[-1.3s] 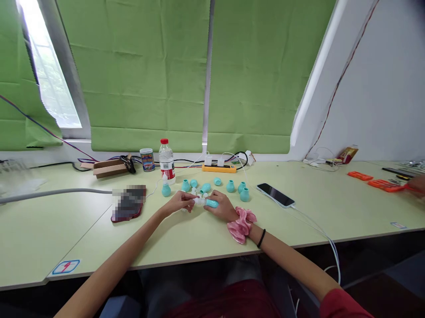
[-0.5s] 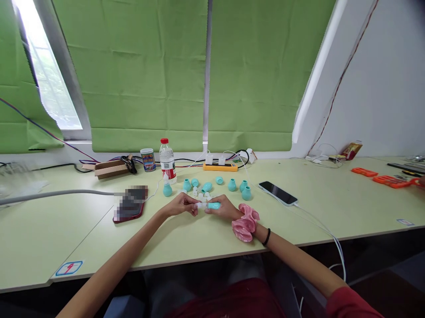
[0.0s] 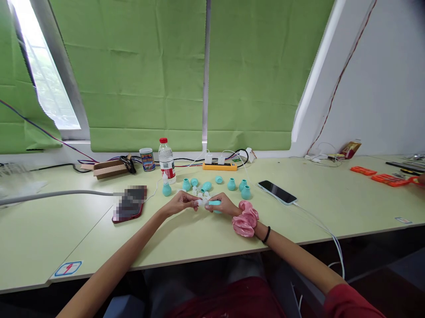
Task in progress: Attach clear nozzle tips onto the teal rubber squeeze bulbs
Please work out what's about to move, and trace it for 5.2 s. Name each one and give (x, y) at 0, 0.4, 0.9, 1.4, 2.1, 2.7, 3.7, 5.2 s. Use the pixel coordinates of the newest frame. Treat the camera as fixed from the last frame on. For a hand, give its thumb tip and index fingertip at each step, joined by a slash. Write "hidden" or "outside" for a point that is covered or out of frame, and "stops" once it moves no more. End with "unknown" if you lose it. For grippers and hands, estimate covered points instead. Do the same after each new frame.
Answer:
teal rubber squeeze bulb: (215, 205) (213, 204) (214, 210) (218, 194) (225, 192) stops
clear nozzle tip: (203, 202) (201, 198) (201, 199) (214, 183) (228, 183) stops
pile of clear nozzle tips: hidden hidden hidden (204, 199) (204, 199) (201, 198) (198, 197) (194, 195)
left hand: (199, 204)/(203, 204) (199, 196)/(203, 200) (199, 196)/(202, 201) (194, 193)/(197, 188) (197, 204)/(201, 198) (199, 202)/(201, 197) (191, 202)/(199, 196) (187, 192)/(194, 187)
right hand: (203, 207)/(210, 210) (203, 204)/(207, 210) (205, 201)/(203, 207) (213, 187)/(213, 188) (233, 203)/(238, 217) (201, 210)/(199, 197) (205, 198)/(203, 194) (201, 209)/(196, 200)

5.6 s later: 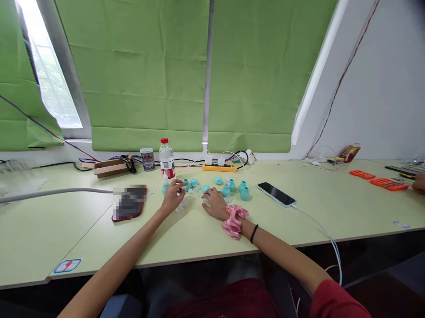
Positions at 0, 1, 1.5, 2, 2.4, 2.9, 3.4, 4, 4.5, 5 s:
left hand: (184, 189)/(190, 185) (184, 195)/(188, 191) (186, 198)/(188, 198) (188, 200)/(189, 200) (187, 199)/(190, 201) (194, 200)/(195, 199) (196, 202)/(199, 201) stops
right hand: (203, 203)/(201, 199) (196, 195)/(194, 190) unknown

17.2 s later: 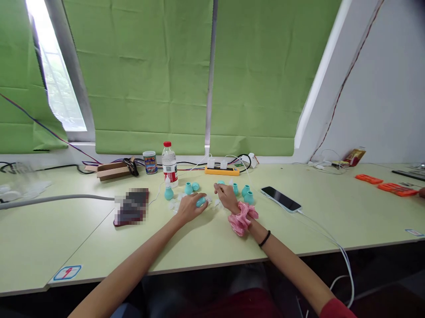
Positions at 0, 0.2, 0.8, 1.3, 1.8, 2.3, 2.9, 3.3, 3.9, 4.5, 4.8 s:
teal rubber squeeze bulb: (201, 202) (197, 200) (195, 200) (191, 199) (194, 199) (196, 203) (206, 191) stops
clear nozzle tip: (209, 200) (206, 201) (207, 198) (205, 199) (205, 195) (205, 197) (208, 180) (206, 181) (206, 181) (206, 181) hidden
pile of clear nozzle tips: (214, 203) (214, 203) (214, 203) (214, 203) (214, 203) (214, 203) (214, 203) (214, 203) (215, 204) (204, 205) (201, 206)
left hand: (206, 201)/(206, 196) (201, 200)/(201, 197) (204, 201)/(202, 196) (201, 203)/(202, 199) (204, 200)/(203, 194) (205, 202)/(203, 195) (187, 188)/(188, 192) (190, 199)/(189, 193) (192, 205)/(190, 198) (202, 206)/(205, 199) (198, 200)/(203, 195)

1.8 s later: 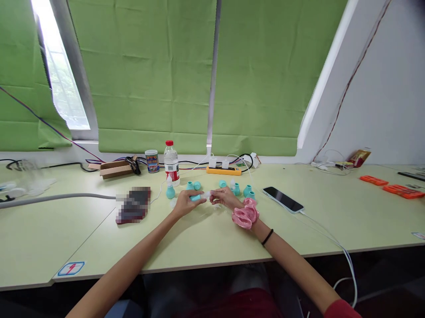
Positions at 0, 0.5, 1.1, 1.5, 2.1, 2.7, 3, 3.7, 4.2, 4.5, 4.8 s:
teal rubber squeeze bulb: (196, 198) (198, 202) (208, 191) (205, 191) stops
clear nozzle tip: (207, 194) (207, 197) (209, 180) (208, 181) (208, 181) (208, 181) hidden hidden hidden hidden hidden
pile of clear nozzle tips: hidden hidden (214, 202) (214, 202) (217, 203) (205, 204) (203, 205) (197, 203) (197, 205) stops
left hand: (206, 199)/(204, 194) (206, 201)/(204, 194) (188, 187)/(189, 191) (192, 198)/(190, 192) (193, 204)/(191, 197) (204, 205)/(207, 198) (199, 199)/(204, 194) (192, 200)/(194, 188) (188, 198)/(196, 193) (191, 199)/(194, 193) (193, 200)/(199, 196)
right hand: (211, 192)/(210, 198) (209, 191)/(209, 197) (208, 175)/(213, 179) (218, 194)/(216, 188) (228, 214)/(225, 205) (205, 207)/(203, 200) (199, 211)/(198, 196) (203, 200)/(207, 191) (197, 210)/(199, 194) (197, 211)/(198, 195) (199, 207)/(201, 202)

